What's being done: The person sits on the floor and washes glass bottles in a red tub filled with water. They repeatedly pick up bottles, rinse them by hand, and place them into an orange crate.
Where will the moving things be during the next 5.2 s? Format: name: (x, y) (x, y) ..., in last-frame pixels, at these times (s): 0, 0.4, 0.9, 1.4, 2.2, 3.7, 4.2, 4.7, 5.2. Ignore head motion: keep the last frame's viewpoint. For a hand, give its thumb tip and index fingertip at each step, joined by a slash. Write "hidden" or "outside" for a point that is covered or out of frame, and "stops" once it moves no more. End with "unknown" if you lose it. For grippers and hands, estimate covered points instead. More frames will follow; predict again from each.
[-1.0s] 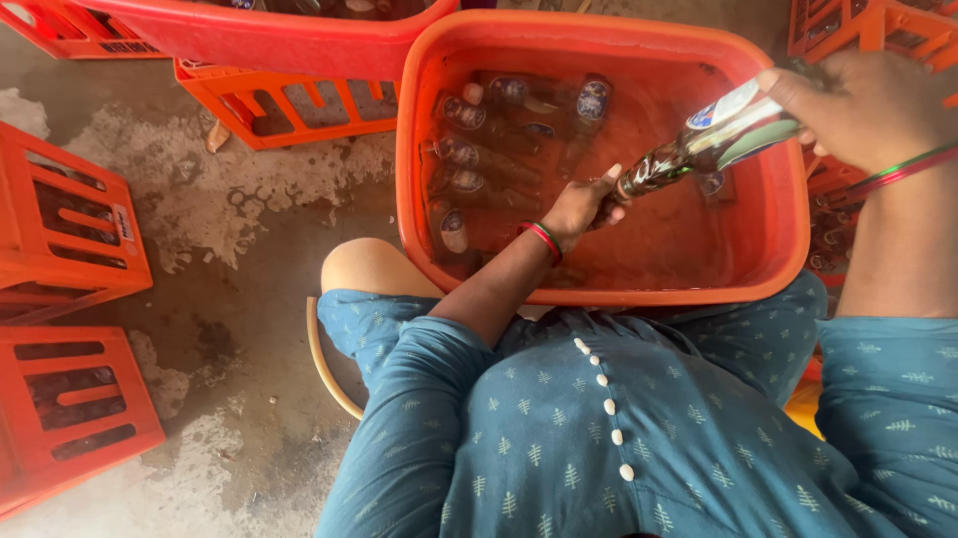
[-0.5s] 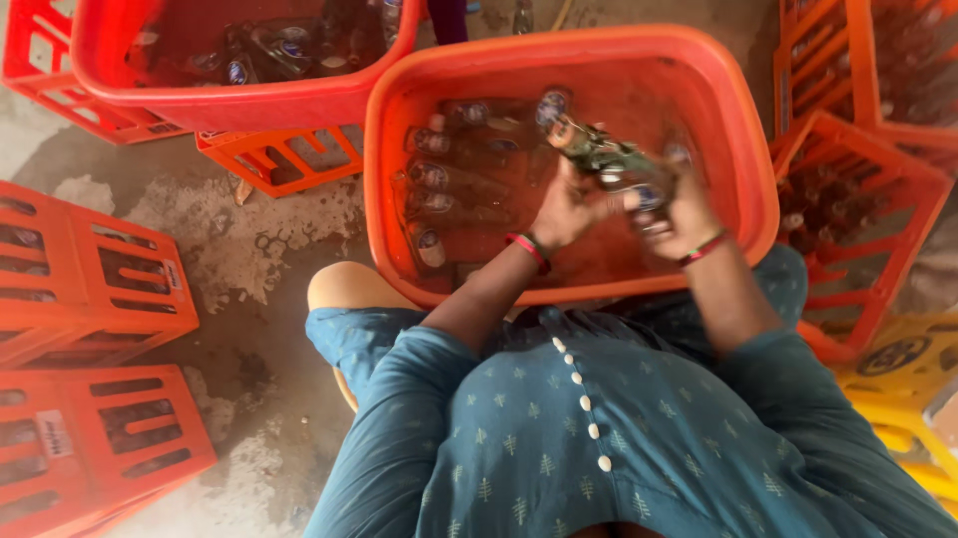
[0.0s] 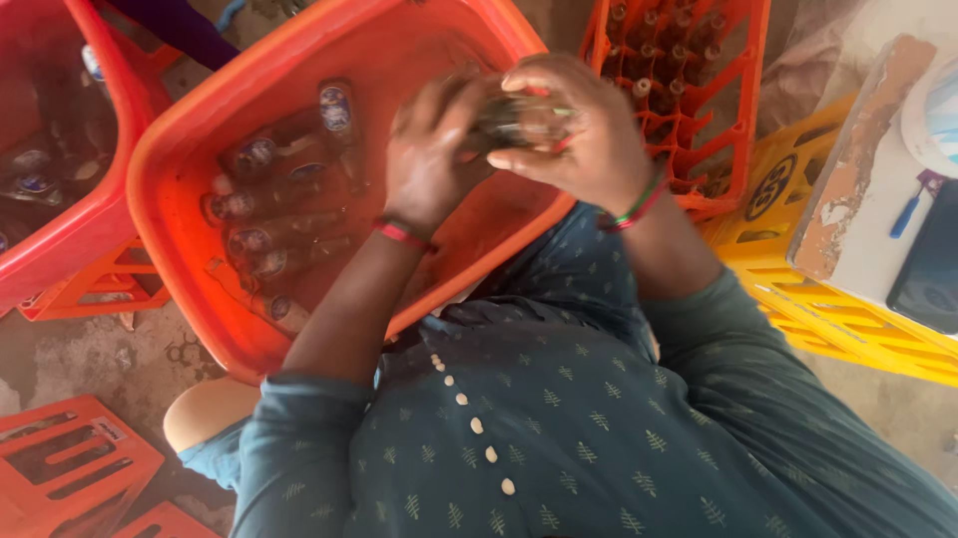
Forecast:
clear glass bottle with blue and white label: (516, 124) (705, 68) (634, 172) hidden hidden hidden hidden hidden hidden
clear glass bottle with blue and white label: (293, 259) hidden hidden hidden (306, 213) (403, 150) (359, 168) (345, 175) (341, 175)
left hand: (496, 142)/(484, 78) (469, 100)/(447, 43) (364, 270)/(352, 246) (323, 268)/(304, 244) (321, 207)/(223, 173) (336, 188)/(340, 192) (293, 194)/(278, 176) (285, 194)/(281, 167) (279, 201)/(304, 172)
right hand: (490, 153)/(507, 81) (696, 77)/(719, 47) (630, 183)/(635, 162) (612, 176)/(625, 161) (425, 169)/(415, 148) (434, 93)/(430, 109) (417, 141)/(391, 106) (411, 189)/(404, 160) (412, 182)/(407, 163)

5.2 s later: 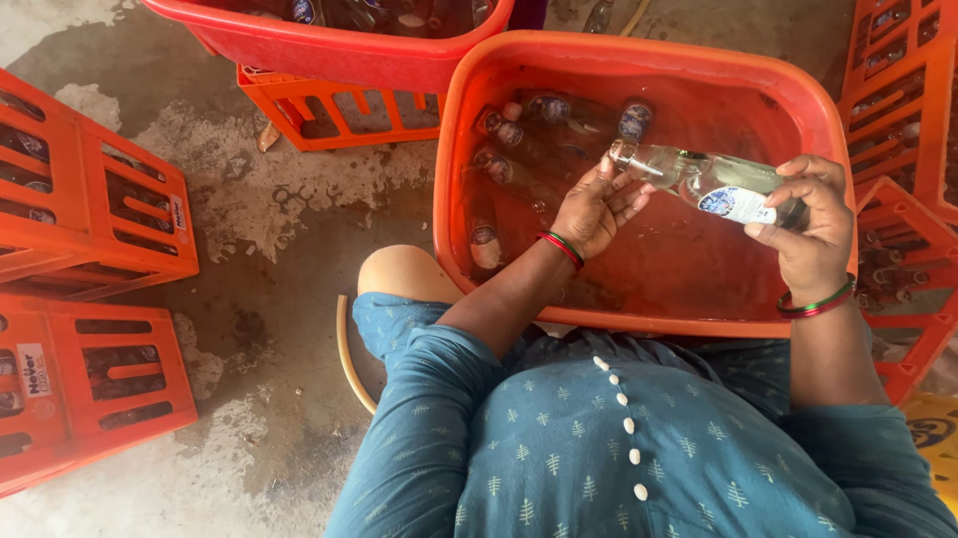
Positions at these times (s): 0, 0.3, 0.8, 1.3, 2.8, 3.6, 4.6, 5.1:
clear glass bottle with blue and white label: (707, 182) (709, 181) (705, 185) (707, 189) (733, 176) (648, 210) (668, 196) (707, 167)
left hand: (605, 158)/(630, 155) (608, 163)/(633, 167) (607, 168)/(631, 170) (608, 173)/(632, 176) (630, 170)/(634, 184) (586, 194)/(588, 188) (618, 164)/(610, 172) (619, 144)/(620, 119)
right hand: (747, 227)/(771, 214) (747, 226)/(767, 214) (743, 229)/(760, 217) (745, 234)/(759, 221) (828, 149)/(826, 144) (696, 199)/(677, 207) (726, 188)/(705, 196) (761, 202)/(770, 158)

